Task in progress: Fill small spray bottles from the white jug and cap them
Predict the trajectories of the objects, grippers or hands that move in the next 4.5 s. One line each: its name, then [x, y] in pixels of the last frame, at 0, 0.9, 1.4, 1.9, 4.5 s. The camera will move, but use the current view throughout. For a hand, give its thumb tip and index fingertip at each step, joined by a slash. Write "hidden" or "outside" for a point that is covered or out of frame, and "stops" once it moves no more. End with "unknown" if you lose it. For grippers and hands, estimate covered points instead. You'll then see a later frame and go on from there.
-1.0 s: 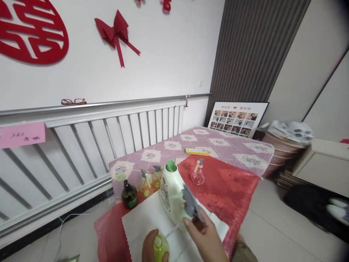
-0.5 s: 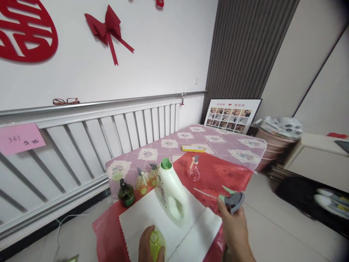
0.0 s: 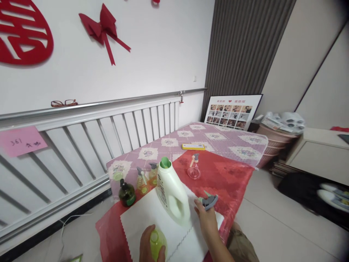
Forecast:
white jug with green spout: [171, 191] [171, 191] [171, 191] [171, 191] [189, 208]
yellow-green spray bottle: [157, 243] [158, 243] [158, 243] [152, 212] [153, 212]
grey trigger spray head with tube: [209, 202] [207, 220] stops
left hand: [156, 242]/[152, 227] [157, 244]/[151, 227] [157, 261]/[148, 228] [155, 221]/[145, 203] [155, 224]/[145, 204]
right hand: [197, 198]/[201, 198] [195, 234]/[193, 232] [184, 202]/[188, 193] [176, 199]/[179, 194] [178, 190]/[186, 190]

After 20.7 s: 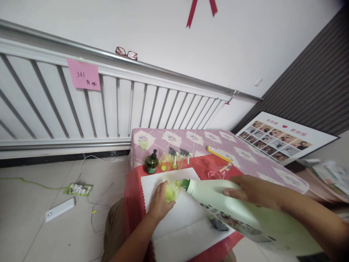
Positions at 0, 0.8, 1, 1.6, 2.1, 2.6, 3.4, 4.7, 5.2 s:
white jug with green spout: [241, 213] [240, 213] [240, 213] [227, 191] [219, 180] [208, 174] [205, 174] stops
grey trigger spray head with tube: [219, 223] [219, 223] [219, 223] [219, 223] [219, 223] [219, 223] [219, 223] [213, 223] [239, 252]

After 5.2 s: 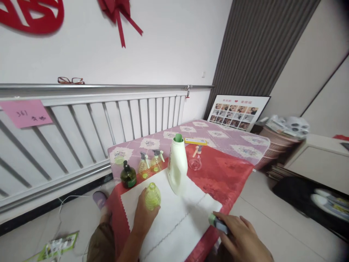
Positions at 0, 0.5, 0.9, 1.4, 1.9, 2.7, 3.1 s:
grey trigger spray head with tube: [219, 223] [189, 174] [173, 166] [155, 176] [151, 179] [149, 182] [150, 184]
left hand: [156, 205]/[145, 188] [157, 207]/[147, 187] [157, 207]/[147, 187] [158, 207]/[148, 186] [157, 207]/[148, 187] [155, 202]/[145, 185] [153, 190]/[150, 183]
right hand: [220, 227]/[212, 216] [186, 175]/[186, 176] [171, 168]/[173, 170] [157, 179]/[157, 179] [154, 184]/[155, 183] [153, 188]/[154, 184] [151, 187]/[153, 182]

